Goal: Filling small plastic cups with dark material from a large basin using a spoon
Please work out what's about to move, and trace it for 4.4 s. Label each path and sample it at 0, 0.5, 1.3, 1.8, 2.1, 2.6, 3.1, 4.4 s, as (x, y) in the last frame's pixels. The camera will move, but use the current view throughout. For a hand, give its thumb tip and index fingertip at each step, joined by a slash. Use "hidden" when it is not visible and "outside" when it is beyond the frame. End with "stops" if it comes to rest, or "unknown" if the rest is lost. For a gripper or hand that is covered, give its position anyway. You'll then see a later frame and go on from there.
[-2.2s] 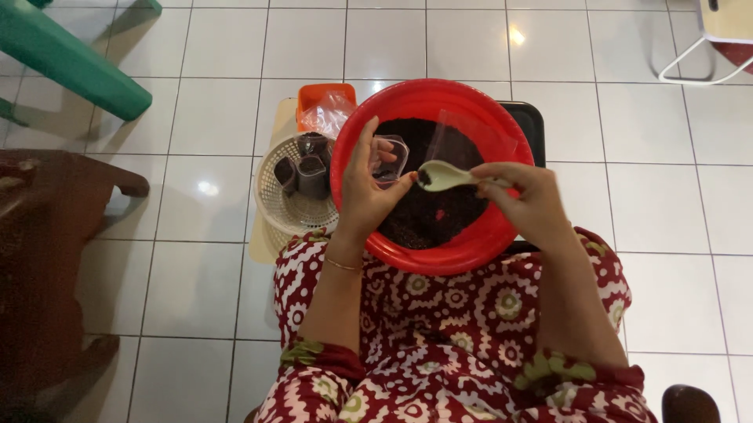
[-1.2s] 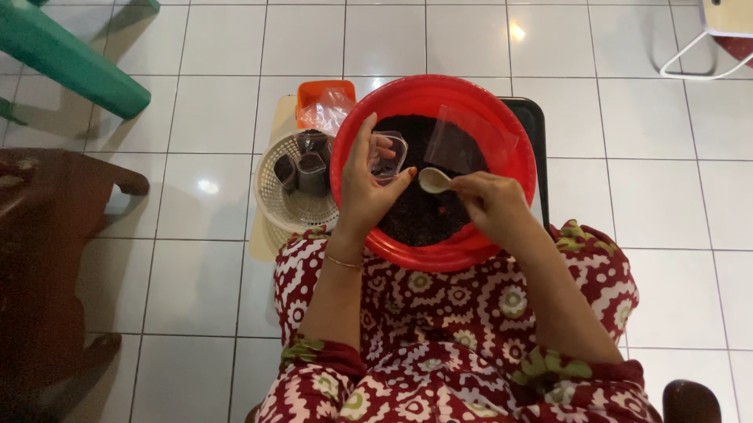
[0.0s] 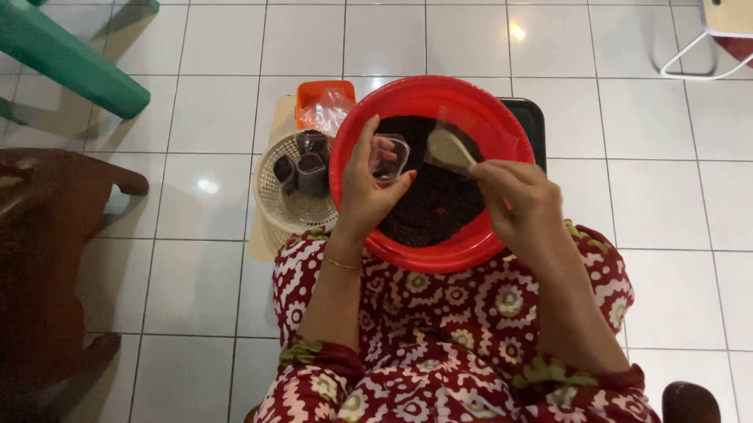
cream plastic spoon: (461, 159) (447, 209) (470, 149) (462, 223) (440, 221) (439, 204) (449, 192) (447, 210)
left hand: (417, 177)/(378, 119) (418, 177)/(378, 120) (418, 178)/(382, 118) (416, 177)/(378, 119) (409, 169)/(365, 116) (407, 170)/(361, 118) (418, 184)/(381, 124) (421, 182)/(386, 123)
right hand: (485, 183)/(469, 173) (464, 218)/(447, 209) (493, 179)/(480, 169) (468, 225)/(460, 228) (461, 239)/(450, 241) (459, 225)/(445, 219) (468, 202)/(457, 188) (469, 209)/(456, 198)

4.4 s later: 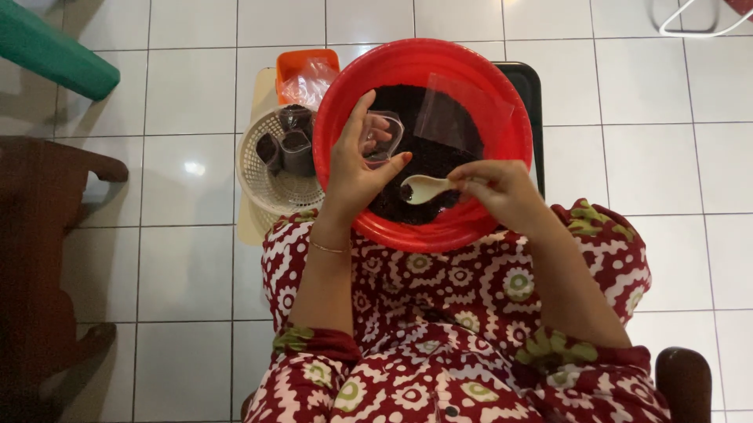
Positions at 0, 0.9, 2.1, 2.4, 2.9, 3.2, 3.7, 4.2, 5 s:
cream plastic spoon: (439, 186) (441, 153) (466, 132) (461, 166) (440, 183) (434, 184) (460, 141) (471, 173) (436, 181)
small clear plastic pouch cup: (381, 137) (370, 131) (377, 134) (365, 139) (359, 156) (362, 157) (377, 156) (372, 155) (368, 167)
left hand: (410, 157)/(371, 93) (403, 147)/(353, 88) (406, 146)/(366, 91) (399, 155)/(351, 96) (392, 163)/(340, 116) (397, 167)/(343, 119) (409, 174)/(355, 112) (400, 166)/(353, 114) (403, 185)/(350, 124)
right hand: (462, 184)/(448, 173) (455, 169)/(445, 158) (486, 158)/(474, 146) (474, 175)/(462, 169) (451, 190)/(442, 180) (457, 186)/(441, 174) (487, 160)/(478, 144) (489, 189)/(475, 176) (451, 186)/(440, 175)

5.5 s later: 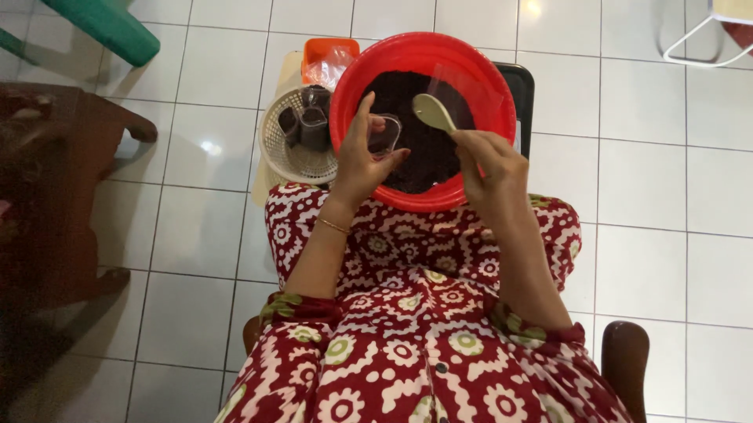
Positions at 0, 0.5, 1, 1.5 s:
cream plastic spoon: (444, 121) (431, 179) (449, 144) (439, 156)
right hand: (459, 147)/(449, 137) (441, 182)/(431, 174) (471, 155)/(465, 142) (448, 168)/(443, 155)

